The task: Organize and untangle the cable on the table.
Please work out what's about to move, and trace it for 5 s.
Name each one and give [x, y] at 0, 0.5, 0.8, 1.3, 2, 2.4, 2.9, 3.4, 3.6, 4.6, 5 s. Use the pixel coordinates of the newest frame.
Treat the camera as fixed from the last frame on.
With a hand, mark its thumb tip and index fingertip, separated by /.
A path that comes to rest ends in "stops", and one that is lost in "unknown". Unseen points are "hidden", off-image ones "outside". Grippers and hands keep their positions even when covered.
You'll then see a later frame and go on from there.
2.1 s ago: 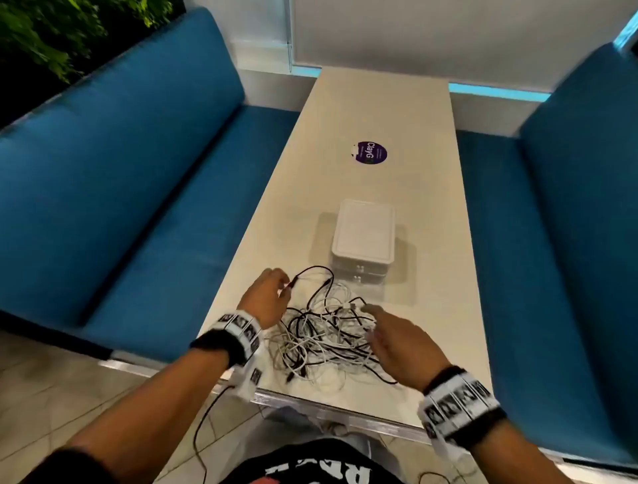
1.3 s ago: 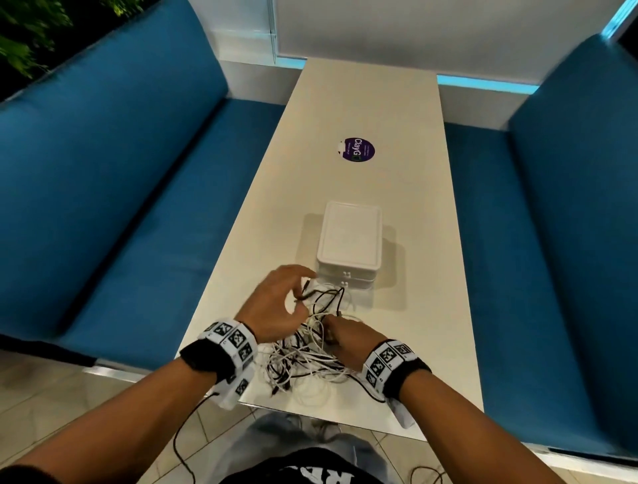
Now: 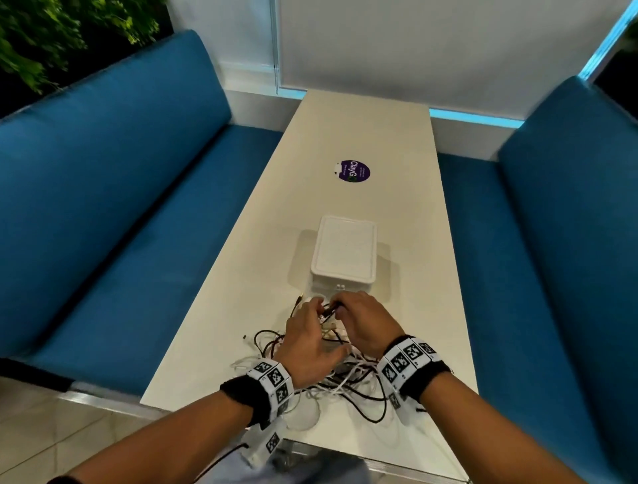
tangle of black and white cables: [324, 369] [309, 367] [305, 364] [305, 358] [321, 369] [320, 366] [316, 369] [313, 363] stops
black cable: [354, 389] [337, 388] [331, 384] [329, 368] [352, 388] [354, 380] [354, 376] [359, 353] [364, 346] [361, 348] [374, 343]
left hand: [347, 344]/[324, 301] [335, 345]/[338, 315] [327, 351]/[338, 330] [326, 348]/[333, 328] [321, 343]/[330, 331] [307, 342]/[324, 329] [337, 330]/[323, 331] [331, 331]/[325, 324] [319, 340]/[326, 329] [337, 337]/[331, 332] [333, 337]/[331, 338]
right hand: [340, 309]/[330, 309] [333, 321]/[323, 313] [331, 325]/[319, 321] [319, 314]/[309, 315] [360, 330]/[363, 326] [383, 343]/[383, 336] [376, 340]/[385, 337] [394, 334]/[403, 335] [415, 337]/[424, 341] [386, 335]/[392, 343] [398, 339]/[403, 339]

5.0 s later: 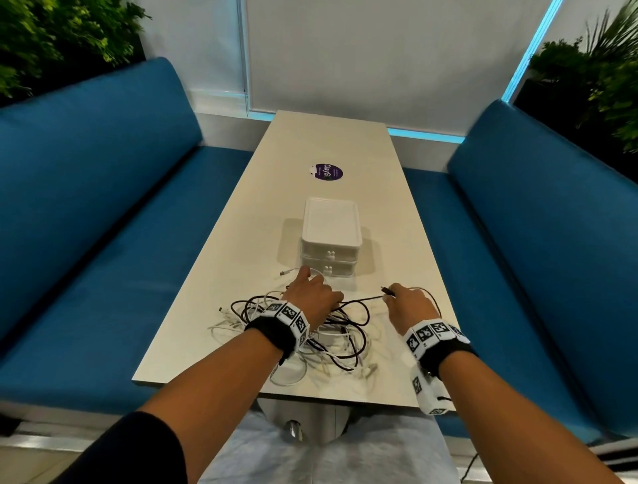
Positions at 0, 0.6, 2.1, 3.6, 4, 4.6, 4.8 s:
tangle of black and white cables: [307, 327] [307, 327] [301, 324] [292, 322] stops
black cable: [367, 299] [398, 287] [388, 286] [358, 297] [371, 303] [399, 297] [398, 294]
left hand: [328, 300]/[326, 303] [346, 295]/[337, 297] [332, 309]/[331, 306] [317, 303]/[313, 306] [311, 305]/[312, 307] [314, 311]/[313, 312] [317, 306]/[313, 308]
right hand: [388, 295]/[392, 297] [356, 293]/[362, 302] [347, 307]/[351, 310] [377, 296]/[372, 300] [404, 298]/[407, 300] [331, 306]/[338, 310] [345, 298]/[349, 298]

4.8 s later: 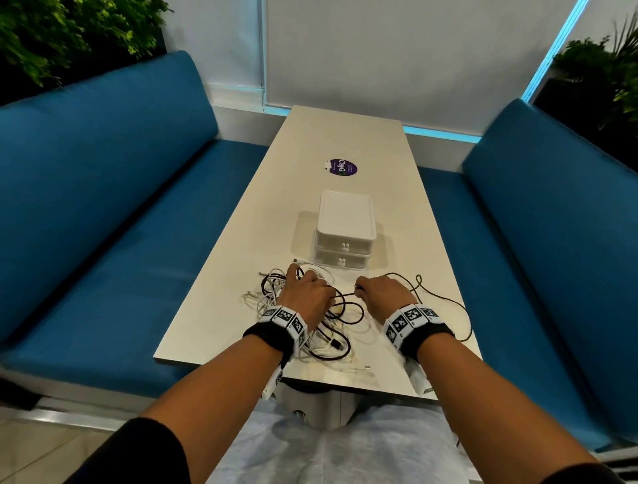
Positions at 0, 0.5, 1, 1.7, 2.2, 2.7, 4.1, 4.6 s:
tangle of black and white cables: [304, 311] [303, 309] [302, 311] [305, 310] [305, 309] [307, 310] [298, 288] [301, 286]
black cable: [411, 287] [421, 281] [422, 284] [437, 286] [436, 286] [434, 282] [452, 307] [454, 309]
white cable: hidden hidden hidden hidden hidden hidden [353, 360] [370, 339]
left hand: [330, 296]/[326, 298] [328, 295]/[326, 301] [325, 294]/[326, 298] [332, 298]/[331, 299] [337, 303]/[331, 289] [335, 308]/[330, 288] [367, 340]/[373, 328] [361, 332]/[363, 331]
right hand: [358, 289]/[362, 290] [390, 291]/[391, 292] [343, 294]/[344, 301] [351, 288]/[351, 285] [356, 287]/[359, 290] [367, 273]/[369, 276] [395, 313]/[401, 314] [390, 316]/[398, 326]

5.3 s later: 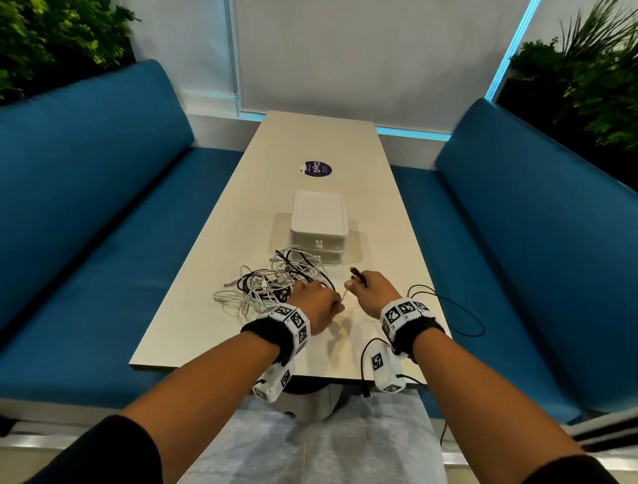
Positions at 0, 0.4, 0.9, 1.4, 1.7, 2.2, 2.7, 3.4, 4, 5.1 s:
black cable: [424, 294] [418, 300] [427, 304] [415, 305] [415, 305] [423, 306] [419, 308] [428, 310] [420, 312] [422, 318]
white cable: [344, 295] [340, 287] [358, 310] [327, 284] [335, 295] [349, 312] [340, 306] [362, 314] [383, 304] [399, 308]
left hand: [339, 303]/[332, 313] [336, 300]/[336, 313] [342, 315]/[332, 319] [339, 318]/[337, 303] [336, 317]/[328, 318] [336, 318]/[335, 314] [327, 312]/[335, 312] [331, 310]/[328, 310] [328, 304]/[327, 308] [326, 301]/[329, 297]
right hand: [346, 282]/[357, 292] [342, 289]/[343, 302] [380, 297]/[382, 295] [326, 282]/[326, 293] [339, 289]/[343, 300] [359, 289]/[367, 291] [343, 305]/[344, 309] [392, 303]/[399, 305] [342, 303]/[340, 312] [338, 299]/[337, 302]

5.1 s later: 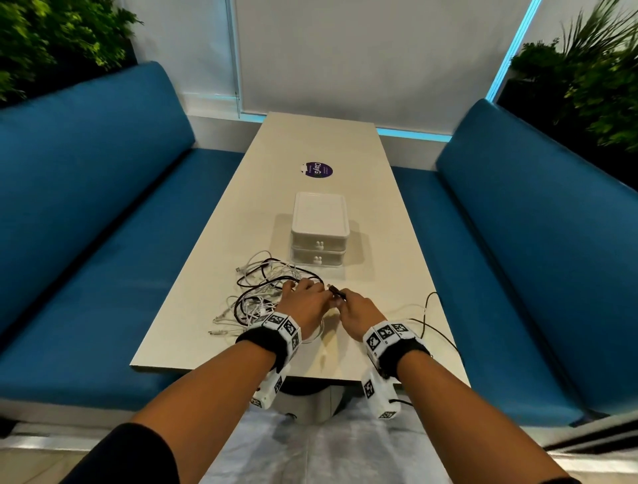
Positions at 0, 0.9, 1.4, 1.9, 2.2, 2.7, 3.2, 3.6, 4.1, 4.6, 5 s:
black cable: [424, 319] [429, 315] [428, 314] [383, 302] [427, 327] [427, 317] [432, 318] [375, 303] [372, 297] [374, 303] [371, 294]
white cable: [401, 309] [411, 291] [436, 301] [454, 303] [440, 305] [446, 305] [453, 307] [457, 307] [452, 303] [460, 298] [456, 306]
left hand: [327, 302]/[330, 298] [328, 305]/[327, 308] [326, 307]/[324, 309] [327, 305]/[323, 308] [325, 306]/[323, 308] [327, 307]/[327, 306] [326, 309]/[330, 303] [313, 318]/[327, 297] [334, 309]/[330, 298] [328, 297]/[327, 291] [333, 309]/[334, 308]
right hand: [339, 300]/[338, 303] [357, 295]/[358, 296] [363, 304]/[365, 306] [390, 307]/[390, 308] [343, 309]/[340, 312] [356, 306]/[354, 313] [363, 309]/[365, 314] [377, 305]/[377, 307] [367, 300]/[375, 304] [372, 306]/[380, 308] [370, 296]/[376, 300]

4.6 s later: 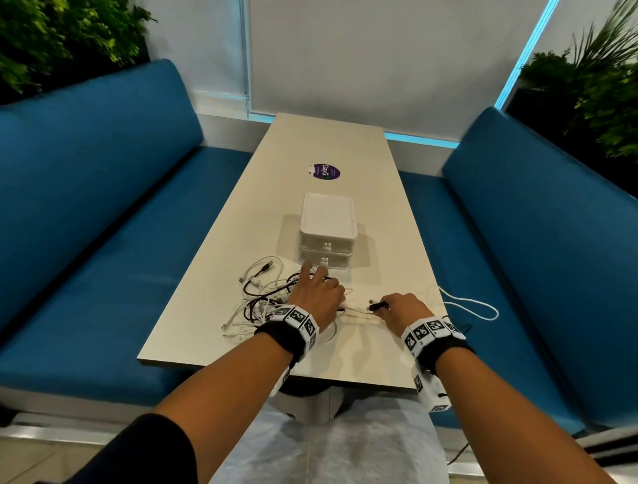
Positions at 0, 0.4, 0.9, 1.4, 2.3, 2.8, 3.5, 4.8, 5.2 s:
tangle of black and white cables: [279, 297] [282, 298] [279, 299] [287, 298] [291, 296] [291, 295] [297, 293] stops
black cable: [380, 306] [377, 297] [405, 305] [401, 300] [425, 339] [424, 333] [383, 285] [377, 286] [382, 279]
white cable: [467, 304] [462, 312] [486, 311] [456, 326] [453, 340] [411, 332] [448, 326] [455, 334] [447, 328]
left hand: [334, 299]/[333, 293] [339, 310]/[340, 310] [335, 306]/[332, 306] [326, 287]/[344, 274] [304, 302]/[306, 299] [299, 300]/[309, 299] [346, 300]/[337, 301] [338, 309]/[336, 305] [339, 319]/[337, 314]
right hand: [378, 309]/[385, 311] [376, 299]/[382, 303] [414, 306]/[415, 310] [409, 305]/[409, 312] [326, 319]/[317, 326] [324, 313]/[327, 316] [370, 288]/[368, 289] [380, 295]/[383, 299] [383, 294]/[378, 298]

